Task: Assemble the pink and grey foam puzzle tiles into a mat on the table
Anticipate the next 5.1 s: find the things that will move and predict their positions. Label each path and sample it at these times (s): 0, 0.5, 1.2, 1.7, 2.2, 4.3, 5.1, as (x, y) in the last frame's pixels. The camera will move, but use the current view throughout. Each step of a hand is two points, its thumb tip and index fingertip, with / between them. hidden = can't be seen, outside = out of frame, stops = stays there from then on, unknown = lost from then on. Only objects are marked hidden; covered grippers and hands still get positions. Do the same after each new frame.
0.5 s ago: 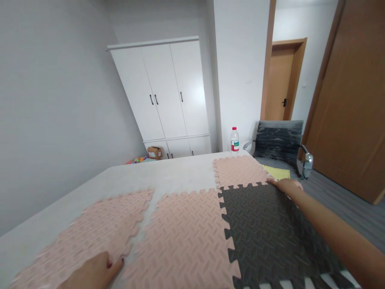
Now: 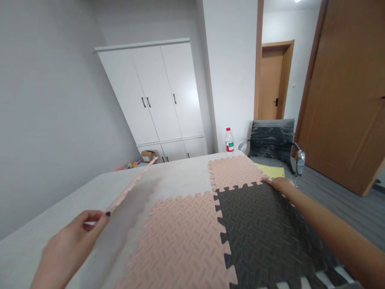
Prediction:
pink foam puzzle tile: hidden (190, 180) (185, 179) stops

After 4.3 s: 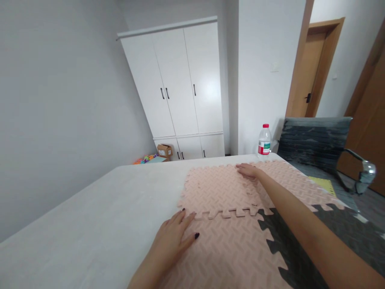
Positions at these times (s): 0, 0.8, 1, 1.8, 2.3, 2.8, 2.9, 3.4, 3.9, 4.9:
left hand: (195, 234)/(194, 215) (200, 236)/(200, 215) (200, 235)/(200, 216) (200, 236)/(200, 217) (206, 240)/(206, 218) (205, 242)/(203, 218) (205, 242)/(203, 219) (214, 246)/(212, 216) (218, 242)/(214, 218) (195, 198)/(188, 195)
right hand: (239, 170)/(236, 167) (245, 178)/(242, 175) (245, 181)/(242, 178) (251, 201)/(247, 192) (246, 212)/(247, 197) (236, 215)/(243, 195) (233, 216)/(243, 199) (224, 216)/(239, 204) (227, 221)/(242, 200) (308, 191)/(304, 180)

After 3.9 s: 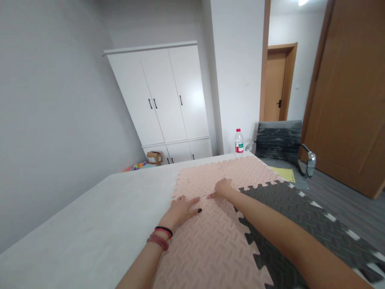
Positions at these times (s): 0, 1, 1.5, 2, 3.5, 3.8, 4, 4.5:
left hand: (200, 209)/(198, 197) (185, 188)/(179, 187) (187, 182)/(179, 183) (191, 181)/(185, 181) (223, 165)/(220, 162) (224, 170)/(222, 166) (224, 179)/(224, 174) (226, 188)/(229, 185)
right hand: (207, 199)/(219, 185) (261, 173)/(260, 167) (271, 171)/(269, 167) (270, 172)/(268, 168) (268, 171)/(267, 165) (268, 170)/(268, 165) stops

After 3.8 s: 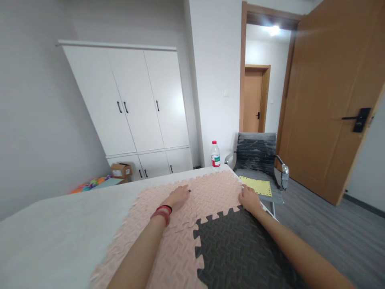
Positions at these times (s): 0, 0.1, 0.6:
left hand: (192, 195)/(191, 189) (188, 210)/(191, 201) (188, 225)/(193, 218)

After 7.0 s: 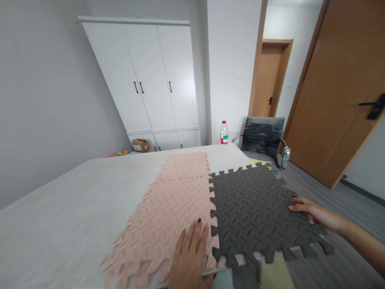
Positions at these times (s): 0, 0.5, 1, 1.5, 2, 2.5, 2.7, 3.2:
dark grey foam puzzle tile: (259, 202) (256, 205) (258, 202) (259, 200) (297, 152) (209, 203) (185, 217) (178, 227)
left hand: (209, 260)/(208, 228) (201, 255)/(209, 226) (212, 253)/(208, 225) (207, 254)/(208, 225) (207, 256)/(209, 227) (143, 267)/(140, 239) (111, 251)/(109, 240) (99, 260)/(98, 256)
right hand: (291, 202)/(288, 203) (329, 229)/(323, 237) (304, 230)/(307, 243) (297, 212)/(298, 215) (350, 166)/(349, 158) (245, 222)/(246, 217) (218, 245)/(217, 253) outside

